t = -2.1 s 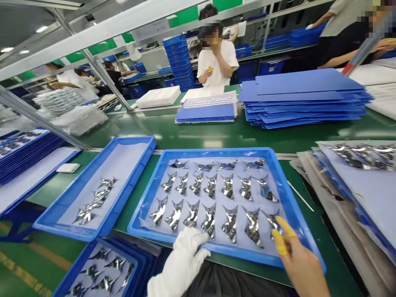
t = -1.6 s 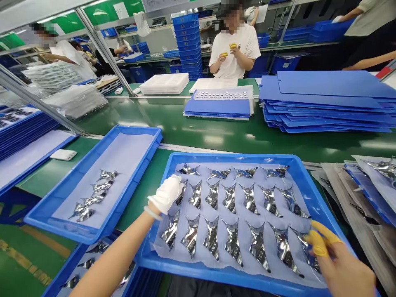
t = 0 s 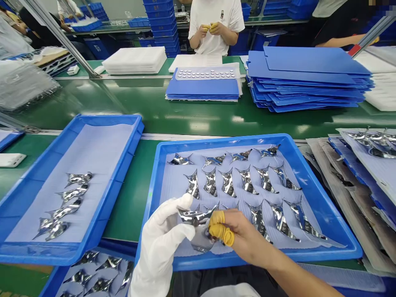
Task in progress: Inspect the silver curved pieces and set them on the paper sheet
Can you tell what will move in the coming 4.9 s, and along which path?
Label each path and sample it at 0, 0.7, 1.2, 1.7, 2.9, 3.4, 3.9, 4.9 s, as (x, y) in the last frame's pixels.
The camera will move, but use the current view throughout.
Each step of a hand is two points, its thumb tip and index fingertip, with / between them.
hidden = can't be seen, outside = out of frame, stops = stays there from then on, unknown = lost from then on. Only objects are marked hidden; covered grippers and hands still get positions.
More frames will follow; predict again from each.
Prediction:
silver curved piece: (199, 224) (197, 238) (202, 239) (194, 243) (266, 226) outside outside outside
silver curved piece: (192, 184) (192, 184) (192, 184) (192, 184) (192, 184) (192, 184) (192, 185) (222, 227)
left hand: (187, 220)/(181, 199) (189, 203)/(190, 194) (191, 210)/(188, 201) (187, 207)/(194, 194) unknown
right hand: (207, 228)/(217, 245) (207, 224)/(207, 236) (205, 222)/(204, 230) (203, 238)/(210, 249) (308, 275)/(279, 245) outside (336, 184)/(327, 181) (244, 225)/(244, 233)

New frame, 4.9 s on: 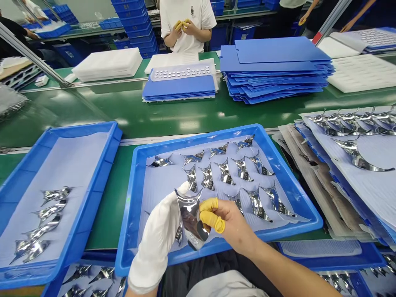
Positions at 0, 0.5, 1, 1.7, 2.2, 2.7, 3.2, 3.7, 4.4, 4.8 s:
silver curved piece: (192, 219) (188, 221) (195, 234) (196, 237) (194, 234) (187, 235) (189, 244) (197, 221) (153, 189) (151, 187)
right hand: (198, 213)/(202, 220) (199, 237)/(195, 245) (200, 230)/(207, 239) (200, 217)/(205, 229) (201, 213)/(203, 226) (193, 233)/(200, 240) (198, 242)/(204, 245) (207, 233)/(208, 239) (200, 203)/(195, 201) (191, 173)/(189, 175)

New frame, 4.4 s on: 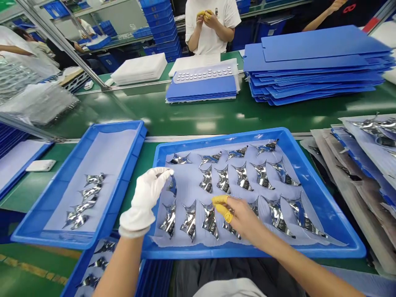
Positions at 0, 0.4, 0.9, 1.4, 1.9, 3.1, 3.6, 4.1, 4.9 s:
silver curved piece: (206, 179) (205, 181) (194, 201) (194, 218) (205, 226) outside outside outside outside
silver curved piece: (223, 179) (223, 179) (223, 179) (223, 179) (223, 179) (223, 179) (223, 179) (223, 179) (219, 218)
left hand: (173, 171)/(172, 173) (177, 170)/(173, 169) (191, 198)/(195, 184) (187, 198)/(194, 200) (180, 209)/(187, 202) unknown
right hand: (217, 206)/(211, 202) (208, 174)/(205, 176) (201, 202)/(194, 200) (205, 232)/(202, 239) (212, 219)/(218, 234) outside outside (333, 177)/(325, 174) (244, 212)/(242, 218)

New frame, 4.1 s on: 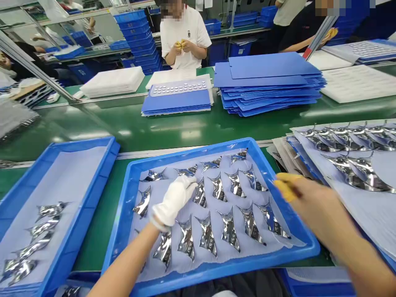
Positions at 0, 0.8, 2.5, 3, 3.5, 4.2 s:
silver curved piece: (200, 193) (190, 239) (194, 253) (187, 248) (183, 256) (186, 248)
right hand: (280, 185)/(277, 182) (197, 235)/(200, 240) (198, 235)/(201, 250) (194, 245)/(199, 252) (188, 256)/(195, 263) (195, 256)/(199, 260)

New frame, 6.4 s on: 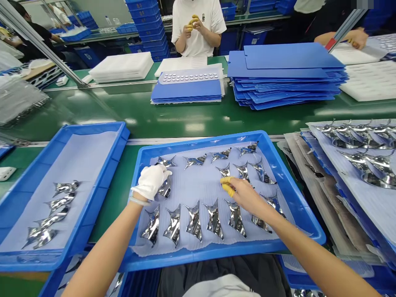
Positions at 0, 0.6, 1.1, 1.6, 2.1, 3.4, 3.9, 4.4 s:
silver curved piece: (225, 172) (214, 193) (203, 216) (203, 227) (210, 223) (211, 241) (207, 236) (202, 239)
left hand: (172, 172)/(167, 174) (190, 198)/(192, 186) (200, 211)/(200, 196) (185, 211)/(187, 200) (212, 215)/(201, 183) unknown
right hand: (225, 185)/(221, 184) (211, 192)/(207, 190) (213, 235)/(207, 235) (213, 232)/(213, 244) (216, 224)/(219, 234) (214, 218)/(216, 231) (216, 224)/(217, 237) (210, 237)/(215, 246)

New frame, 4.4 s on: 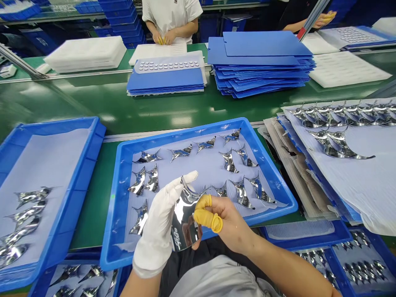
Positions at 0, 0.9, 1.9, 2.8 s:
silver curved piece: (185, 219) (188, 216) (191, 210) (166, 176)
left hand: (181, 187)/(189, 177) (178, 187)/(183, 179) (178, 190)/(183, 183) (173, 162)/(165, 167)
right hand: (191, 216)/(198, 223) (197, 212)/(199, 221) (198, 205)/(199, 220) (203, 193)/(199, 197)

